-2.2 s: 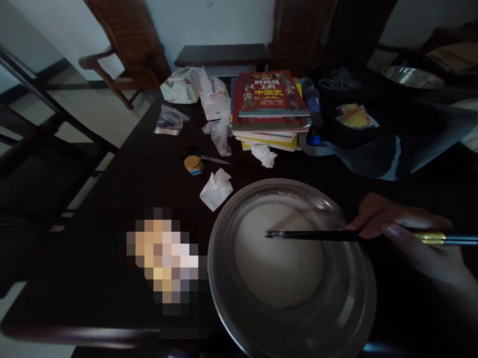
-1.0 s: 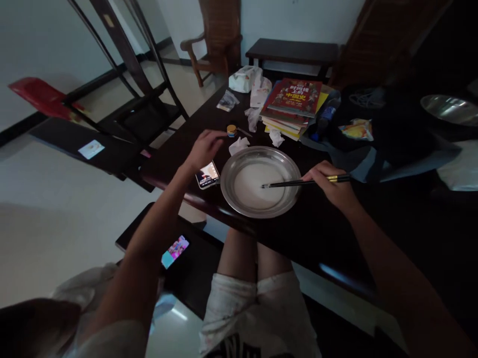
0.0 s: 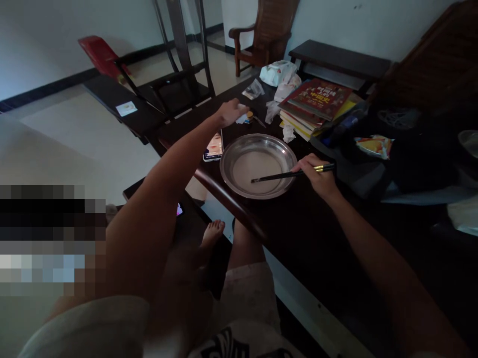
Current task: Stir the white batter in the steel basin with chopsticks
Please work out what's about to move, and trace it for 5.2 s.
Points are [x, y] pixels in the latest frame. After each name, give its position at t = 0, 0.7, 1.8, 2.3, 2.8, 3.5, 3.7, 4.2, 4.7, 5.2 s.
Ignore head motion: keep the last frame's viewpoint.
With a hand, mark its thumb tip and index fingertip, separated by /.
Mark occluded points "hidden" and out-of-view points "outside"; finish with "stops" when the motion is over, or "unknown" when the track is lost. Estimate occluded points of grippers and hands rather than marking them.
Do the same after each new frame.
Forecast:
black chopsticks with gold bands: [294, 174] [293, 176] [284, 178] [289, 179] [287, 178] [290, 175] [287, 174] [306, 180] [294, 187] [306, 185]
steel basin of white batter: [259, 166] [259, 166] [259, 166] [259, 166] [259, 166] [258, 165] [258, 166] [269, 166] stops
crumpled white tissue: [242, 117] hidden [256, 122] stops
right hand: [297, 159]/[292, 174] [299, 162]/[290, 176] [298, 170]/[287, 180] [302, 169]/[290, 180] [301, 169]/[290, 180] [302, 167]/[290, 177] [297, 168]/[288, 177] [313, 174]/[303, 181] [303, 185]/[295, 191] [313, 181]/[302, 188]

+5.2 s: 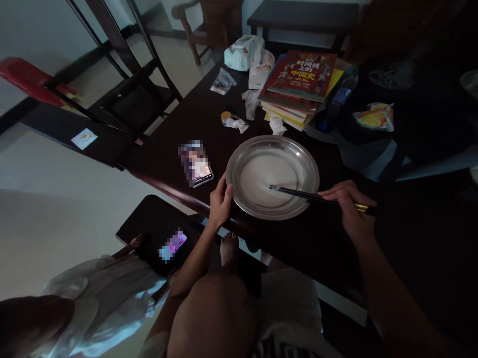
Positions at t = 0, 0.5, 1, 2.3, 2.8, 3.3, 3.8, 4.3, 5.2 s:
black chopsticks with gold bands: [323, 198] [314, 200] [312, 199] [308, 202] [307, 205] [311, 202] [304, 205] [314, 205] [313, 204]
right hand: [330, 192]/[318, 202] [323, 192]/[312, 200] [321, 199]/[311, 204] [316, 202]/[306, 208] [316, 201]/[306, 208] [317, 201]/[307, 207] [312, 203]/[303, 209] [319, 200]/[307, 208] [316, 202]/[306, 209]

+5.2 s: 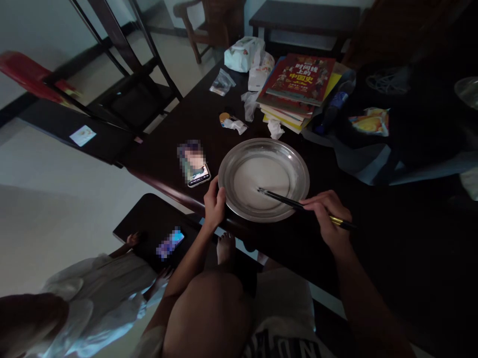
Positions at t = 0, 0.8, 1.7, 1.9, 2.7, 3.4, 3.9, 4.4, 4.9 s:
black chopsticks with gold bands: [306, 207] [298, 209] [299, 209] [304, 207] [298, 206] [302, 204] [300, 208] [303, 206] [297, 210]

